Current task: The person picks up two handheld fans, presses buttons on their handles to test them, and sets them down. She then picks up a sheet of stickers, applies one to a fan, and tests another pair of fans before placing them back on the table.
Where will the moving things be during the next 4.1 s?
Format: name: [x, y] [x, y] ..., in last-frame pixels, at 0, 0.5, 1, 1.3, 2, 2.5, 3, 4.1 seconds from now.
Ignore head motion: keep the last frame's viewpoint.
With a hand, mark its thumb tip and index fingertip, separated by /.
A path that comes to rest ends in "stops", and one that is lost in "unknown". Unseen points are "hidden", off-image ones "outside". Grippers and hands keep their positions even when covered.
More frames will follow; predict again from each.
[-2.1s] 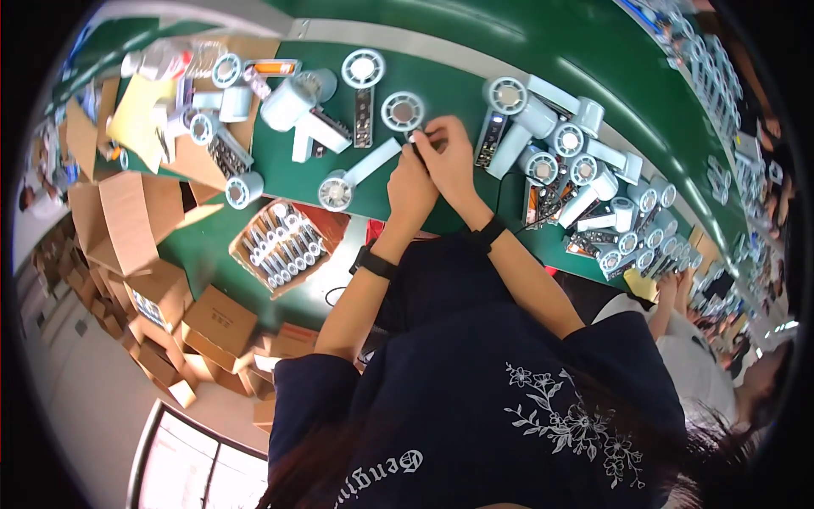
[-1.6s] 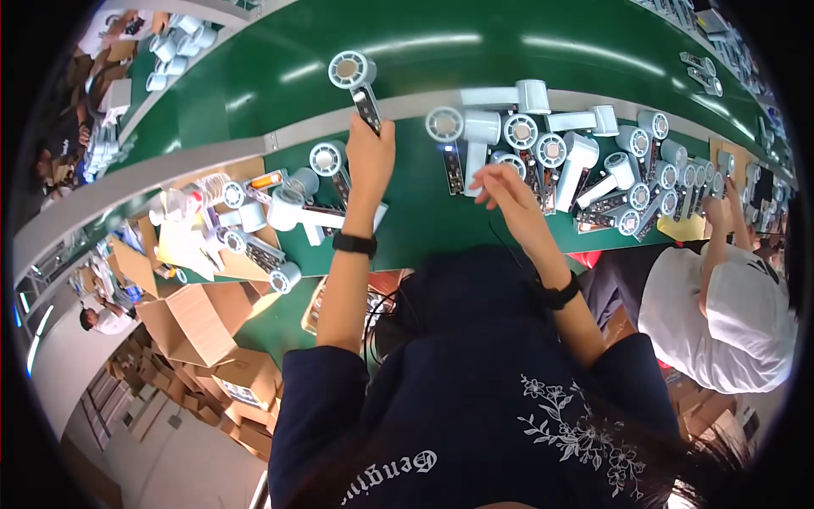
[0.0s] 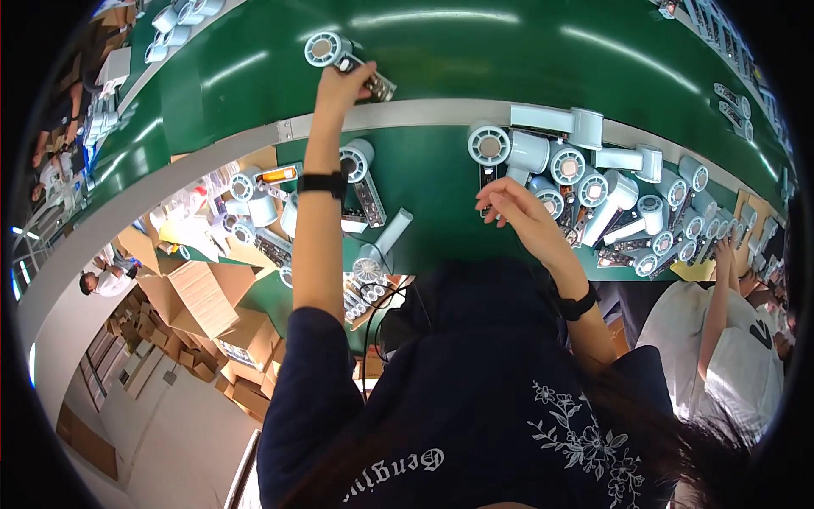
light blue handheld fan: [341, 61] [174, 150] stops
light blue handheld fan: [361, 176] [361, 176] [359, 160] [358, 173] [522, 373] [563, 399] [406, 198] [384, 200]
light blue handheld fan: [379, 251] [373, 259] [447, 240] [486, 263] [588, 312] [647, 352] [579, 271] [577, 185]
left hand: [376, 64]/[353, 65] [364, 184]/[343, 166] [391, 174]/[367, 168] [382, 178]/[379, 173] [496, 363]/[507, 317] [526, 388]/[541, 331] [391, 206]/[403, 202] [391, 217]/[384, 210]
right hand: [494, 198]/[481, 200] [395, 241]/[380, 228] [469, 256]/[469, 230] [494, 294]/[508, 262] [558, 329]/[581, 288] [624, 361]/[639, 319] [568, 292]/[567, 261] [596, 222]/[583, 198]

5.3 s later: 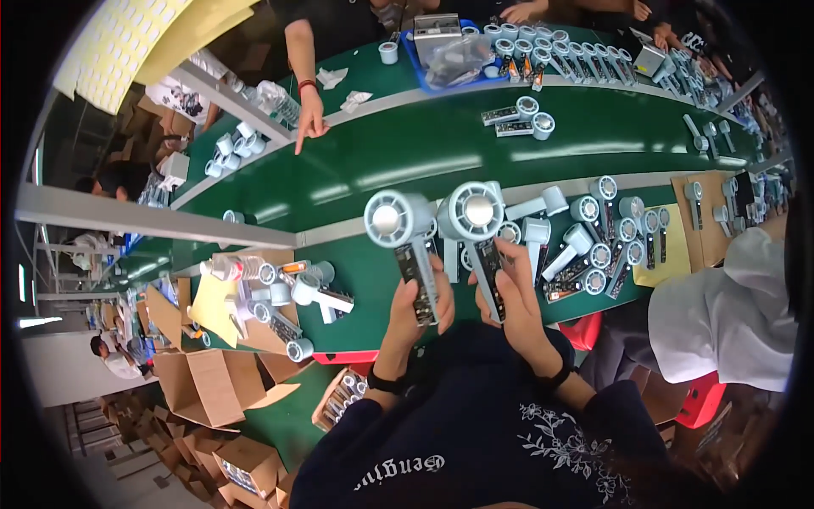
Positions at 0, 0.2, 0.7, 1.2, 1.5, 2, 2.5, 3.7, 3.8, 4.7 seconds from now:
light blue handheld fan: [406, 242] [423, 253] [418, 283] [398, 301] [399, 301] [388, 308] [385, 310] [380, 315] [380, 315] [381, 308]
light blue handheld fan: [480, 234] [488, 245] [471, 266] [452, 281] [453, 286] [441, 288] [439, 284] stops
left hand: [404, 274]/[437, 259] [430, 292]/[447, 256] [439, 317]/[433, 280] [418, 338]/[428, 300] [417, 336]/[422, 297] [407, 338]/[414, 294] [405, 342]/[420, 308] [403, 348]/[405, 298] [402, 348]/[405, 298] [393, 332]/[407, 297]
right hand: [500, 273]/[494, 239] [503, 287]/[499, 252] [487, 305]/[481, 269] [470, 324]/[467, 286] [467, 328]/[464, 291] [458, 332]/[451, 297] [458, 329]/[451, 294] [457, 330]/[447, 300] [457, 329]/[447, 300] [454, 325]/[449, 294]

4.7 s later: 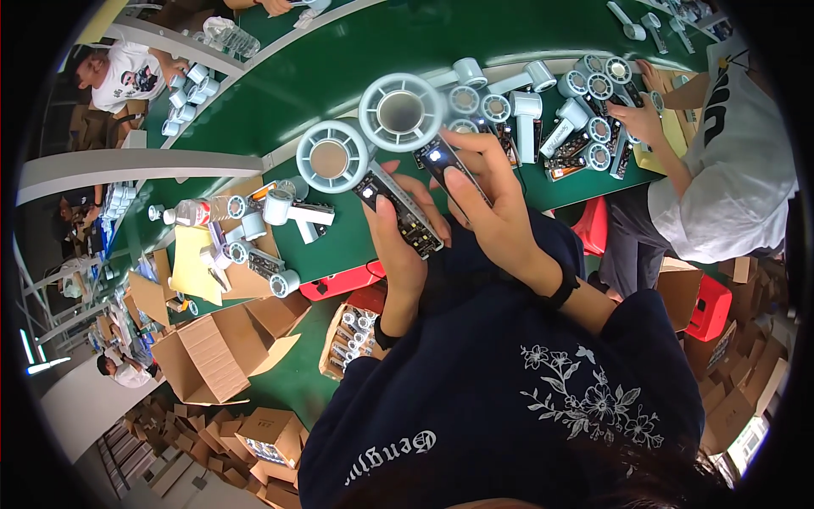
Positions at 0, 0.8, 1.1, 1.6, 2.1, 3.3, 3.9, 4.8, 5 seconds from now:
light blue handheld fan: [360, 178] [364, 184] [366, 176] [420, 96] [530, 27] [543, 61] stops
light blue handheld fan: [420, 135] [441, 141] [467, 120] [596, 107] [670, 171] [634, 155] stops
light blue handheld fan: hidden hidden hidden [621, 19] [621, 19] [621, 19] [579, 1] [451, 46] [417, 111]
light blue handheld fan: hidden hidden hidden [685, 33] [685, 33] [685, 33] [609, 0] [530, 10] [482, 72]
left hand: [379, 200]/[390, 161] [373, 203]/[390, 171] [370, 194]/[388, 166] [410, 118]/[424, 108] [510, 39]/[508, 46] [530, 61]/[527, 62] [536, 9]/[559, 5] [501, 64]/[482, 68] [471, 99]/[473, 99]
right hand: [455, 174]/[442, 137] [470, 176]/[473, 135] [488, 161]/[491, 120] [596, 137]/[604, 114] [662, 189]/[668, 180] [642, 136]/[640, 139] [588, 32]/[601, 35] [580, 68]/[576, 73] [542, 75]/[537, 83]

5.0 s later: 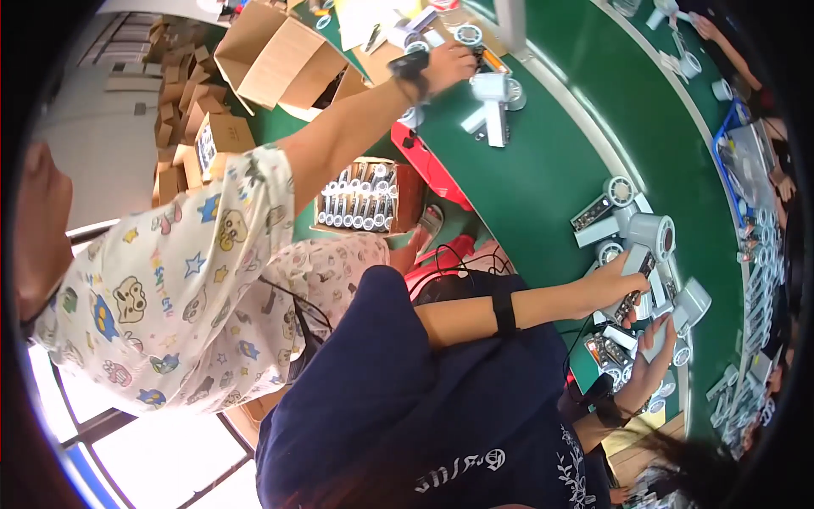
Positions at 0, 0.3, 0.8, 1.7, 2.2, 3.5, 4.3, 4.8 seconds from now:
light blue handheld fan: [645, 248] [603, 250] [681, 288] [705, 344] [709, 355] [698, 336] [700, 339] [691, 332]
light blue handheld fan: [683, 312] [669, 301] [724, 363] [715, 394] [711, 399] [697, 371] [692, 363] [685, 363]
left hand: [653, 280]/[649, 274] [625, 278]/[627, 271] [632, 290]/[643, 278] [652, 325]/[656, 313] [657, 331]/[659, 320] [654, 331]/[653, 321] [655, 335]/[655, 323] [656, 318]/[650, 320]
right hand: [673, 325]/[665, 320] [670, 314]/[661, 304] [655, 348]/[652, 326] [648, 362]/[661, 333] [651, 370]/[668, 343] [643, 361]/[662, 336] [644, 362]/[662, 337] [644, 361]/[664, 343]

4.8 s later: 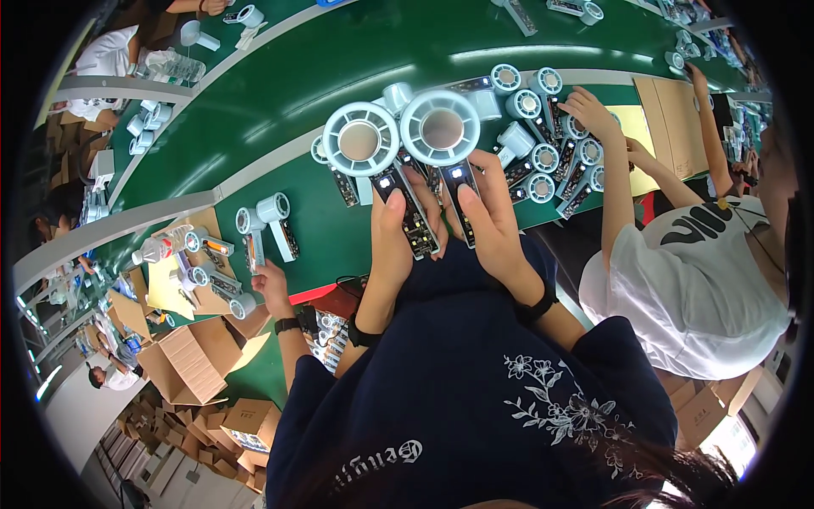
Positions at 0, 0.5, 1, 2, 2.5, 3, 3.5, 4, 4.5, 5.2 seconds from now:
light blue handheld fan: [378, 165] [387, 171] [396, 170] [479, 72] [596, 120] [591, 110] stops
light blue handheld fan: [449, 155] [467, 165] [477, 161] [550, 115] [626, 153] [623, 145] stops
light blue handheld fan: [515, 11] [515, 11] [515, 11] [515, 11] [515, 11] outside outside [402, 104] [275, 282] [382, 242]
light blue handheld fan: [277, 220] [277, 220] [277, 220] [277, 220] [277, 220] [277, 220] [277, 220] [277, 220] [278, 215] [324, 214]
left hand: [392, 188]/[420, 176] [400, 199]/[429, 195] [407, 197]/[434, 186] [472, 107]/[475, 107] [575, 122]/[577, 108] [430, 25]/[410, 24] [465, 62]/[444, 60] [343, 196]/[318, 187] [301, 228]/[301, 229] [329, 256]/[356, 227]
right hand: [464, 195]/[459, 154] [472, 203]/[480, 158] [479, 197]/[484, 156] [554, 155]/[546, 139] [618, 176]/[621, 166] [570, 66]/[546, 61] [478, 67]/[483, 60] [517, 122]/[506, 117] [480, 190]/[451, 171] [420, 259]/[404, 218]

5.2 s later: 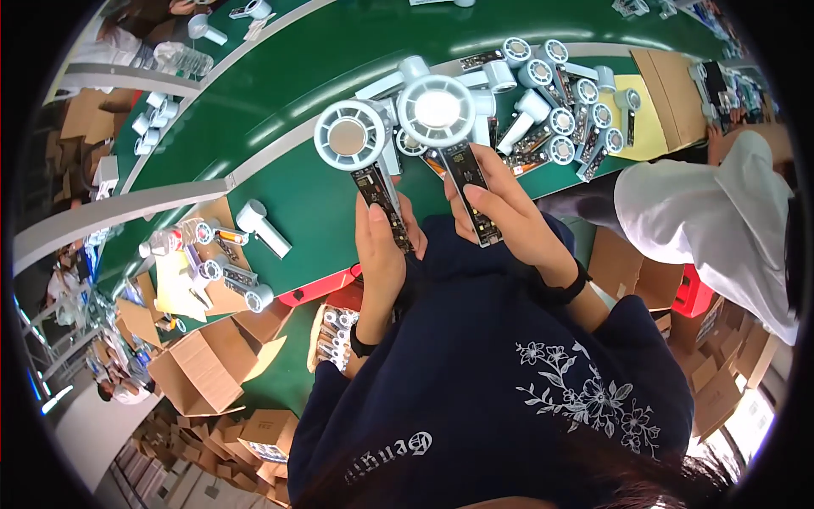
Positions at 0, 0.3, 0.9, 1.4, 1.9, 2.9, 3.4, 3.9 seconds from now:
light blue handheld fan: [449, 140] [492, 130] [494, 121] [496, 113] [481, 125] [488, 120] stops
light blue handheld fan: [361, 162] [368, 167] [401, 139] [406, 135] [402, 137] [392, 140] [402, 143] [407, 154]
left hand: [370, 202]/[394, 177] [370, 198]/[398, 183] [410, 179]/[425, 159] [418, 175]/[424, 154] unknown
right hand: [470, 192]/[448, 156] [496, 188]/[473, 149] unknown

